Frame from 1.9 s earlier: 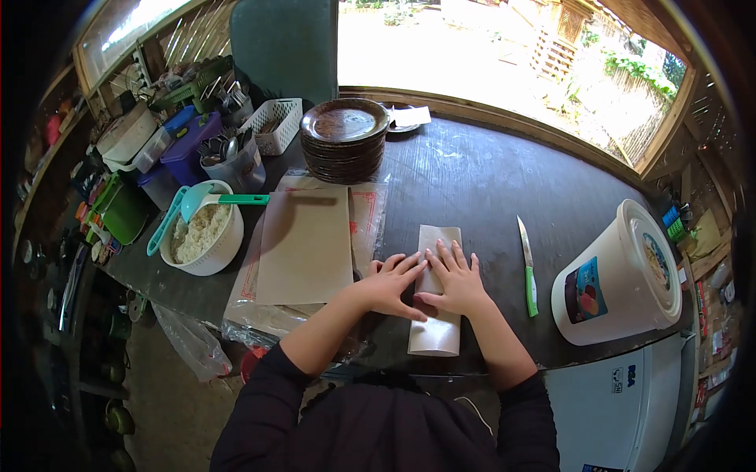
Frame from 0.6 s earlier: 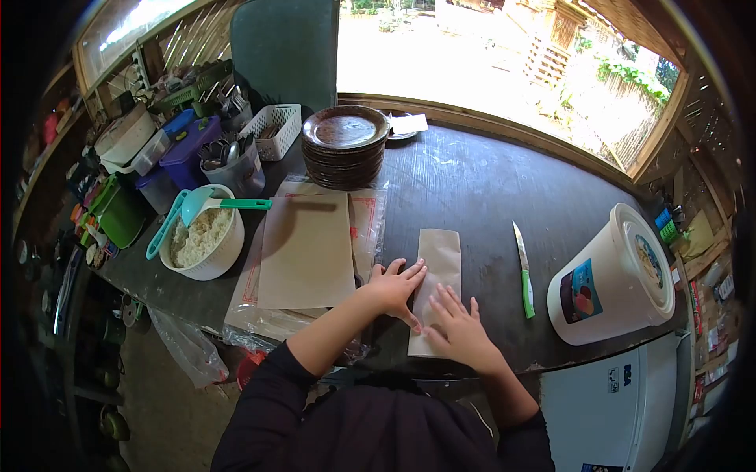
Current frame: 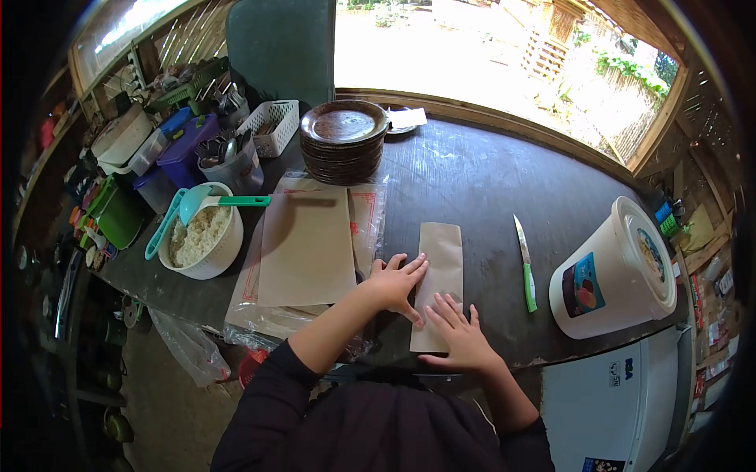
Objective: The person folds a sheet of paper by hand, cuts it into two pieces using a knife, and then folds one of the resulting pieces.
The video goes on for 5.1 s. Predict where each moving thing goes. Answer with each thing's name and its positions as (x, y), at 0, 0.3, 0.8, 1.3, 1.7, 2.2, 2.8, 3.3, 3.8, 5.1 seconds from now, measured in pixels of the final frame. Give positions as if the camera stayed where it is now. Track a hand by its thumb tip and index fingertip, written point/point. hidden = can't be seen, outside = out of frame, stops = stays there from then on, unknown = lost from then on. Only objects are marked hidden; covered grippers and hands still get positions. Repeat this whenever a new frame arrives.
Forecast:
right hand: (425, 356)/(433, 309) (457, 361)/(449, 333) (458, 359)/(442, 350) (454, 360)/(442, 347) (434, 310)/(431, 282) (423, 273)/(424, 240) (437, 250)/(445, 223) (439, 259)/(443, 228) (439, 257)/(446, 230) (439, 275)/(460, 238)

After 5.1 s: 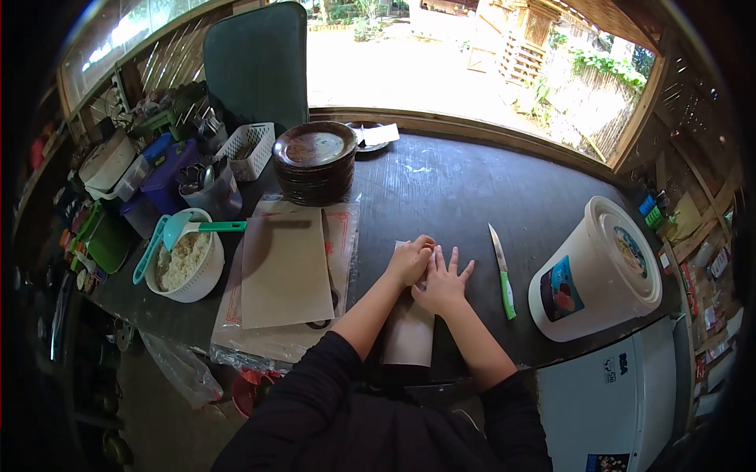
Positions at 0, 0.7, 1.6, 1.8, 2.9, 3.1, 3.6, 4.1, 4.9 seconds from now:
left hand: (424, 247)/(429, 240) (426, 252)/(431, 241) (435, 271)/(435, 255) stops
right hand: (414, 289)/(433, 251) (412, 293)/(432, 255) (411, 322)/(431, 296) unknown

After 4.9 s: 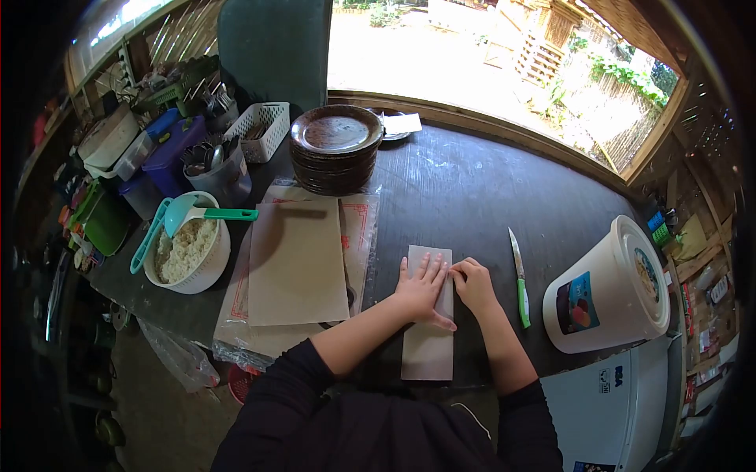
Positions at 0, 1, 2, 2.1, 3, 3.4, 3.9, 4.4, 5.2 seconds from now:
right hand: (453, 270)/(453, 270) (454, 252)/(455, 254) (455, 264)/(455, 264) (456, 268)/(456, 268) (459, 309)/(461, 309) (462, 325)/(462, 325) (463, 346)/(464, 346) (464, 362)/(464, 363) (466, 370)/(465, 371)

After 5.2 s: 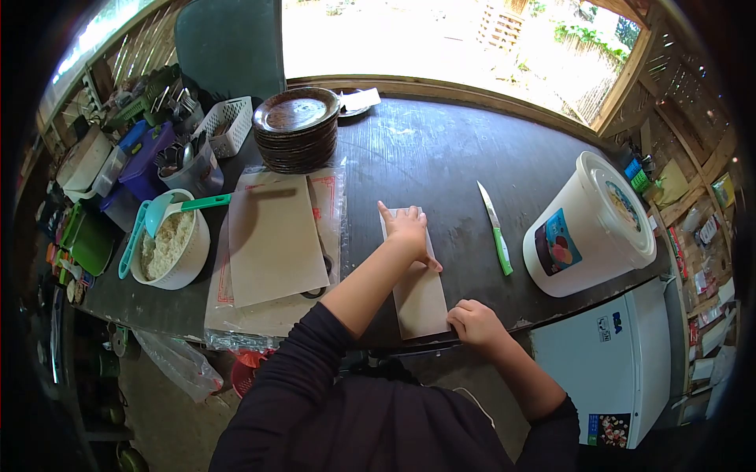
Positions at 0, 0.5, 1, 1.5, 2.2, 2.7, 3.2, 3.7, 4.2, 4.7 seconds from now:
green-handled knife: (496, 228) (496, 228) (496, 228) (496, 228) (496, 228) (496, 228) (496, 228) (496, 224) (473, 349) (467, 366)
right hand: (453, 321)/(453, 322) (455, 334)/(454, 332) (456, 336)/(454, 333) (458, 323)/(457, 321) (446, 288)/(445, 288) (431, 238)/(431, 240) (424, 204)/(425, 205) (494, 247)/(505, 227) (484, 383)/(486, 359) (481, 399)/(481, 380)

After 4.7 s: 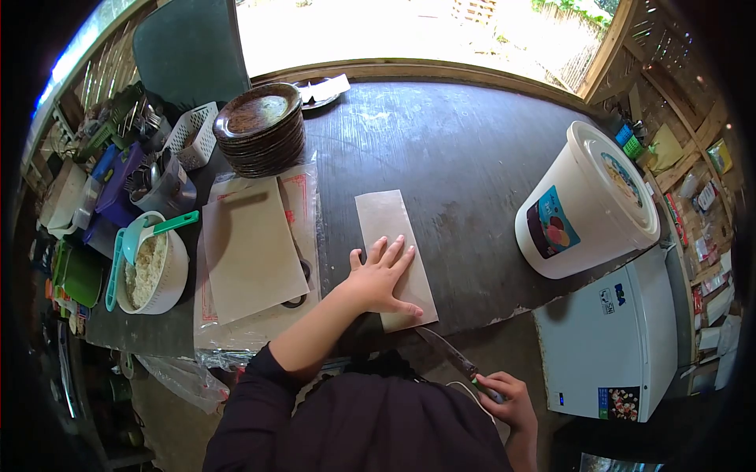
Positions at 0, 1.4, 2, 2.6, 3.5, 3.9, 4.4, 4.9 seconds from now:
green-handled knife: (463, 363) (443, 339) (451, 349) (439, 332) (454, 343) (441, 322) (440, 321) (456, 331)
left hand: (417, 320)/(409, 249) (441, 302)/(414, 251) (441, 302)/(414, 252) (439, 299)/(414, 252) (433, 293)/(416, 253) (432, 292)/(419, 258) unknown
right hand: (480, 396)/(479, 377) (441, 366)/(447, 349) (452, 379)/(456, 361) (437, 351)/(442, 335) (454, 369)/(460, 354) (440, 350)/(444, 332) (439, 346)/(444, 326) (458, 360)/(460, 343)

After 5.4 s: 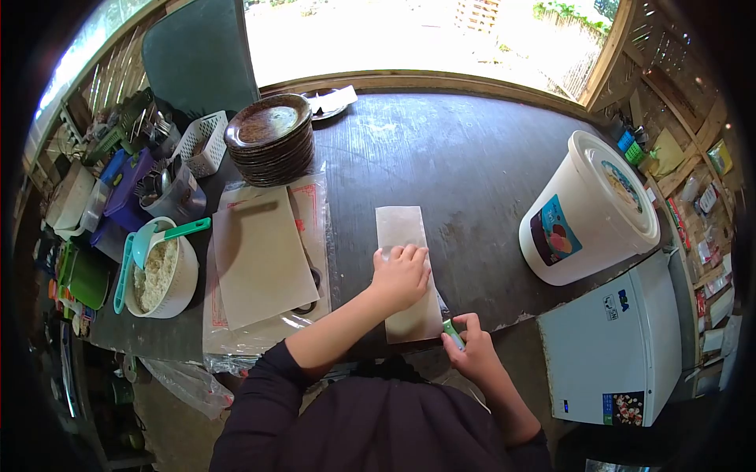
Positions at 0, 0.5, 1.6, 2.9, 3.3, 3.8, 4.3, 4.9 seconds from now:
green-handled knife: (445, 314) (453, 335) (453, 324) (459, 324) (450, 306) (462, 321) (457, 312) (447, 292)
left hand: (429, 274)/(421, 252) (439, 287)/(428, 254) unknown
right hand: (447, 337)/(454, 320) (459, 362)/(462, 340) (458, 349)/(460, 330) (465, 354)/(467, 334) (456, 333)/(459, 313) (467, 347)/(470, 329) (463, 341)/(467, 319) (452, 317)/(454, 299)

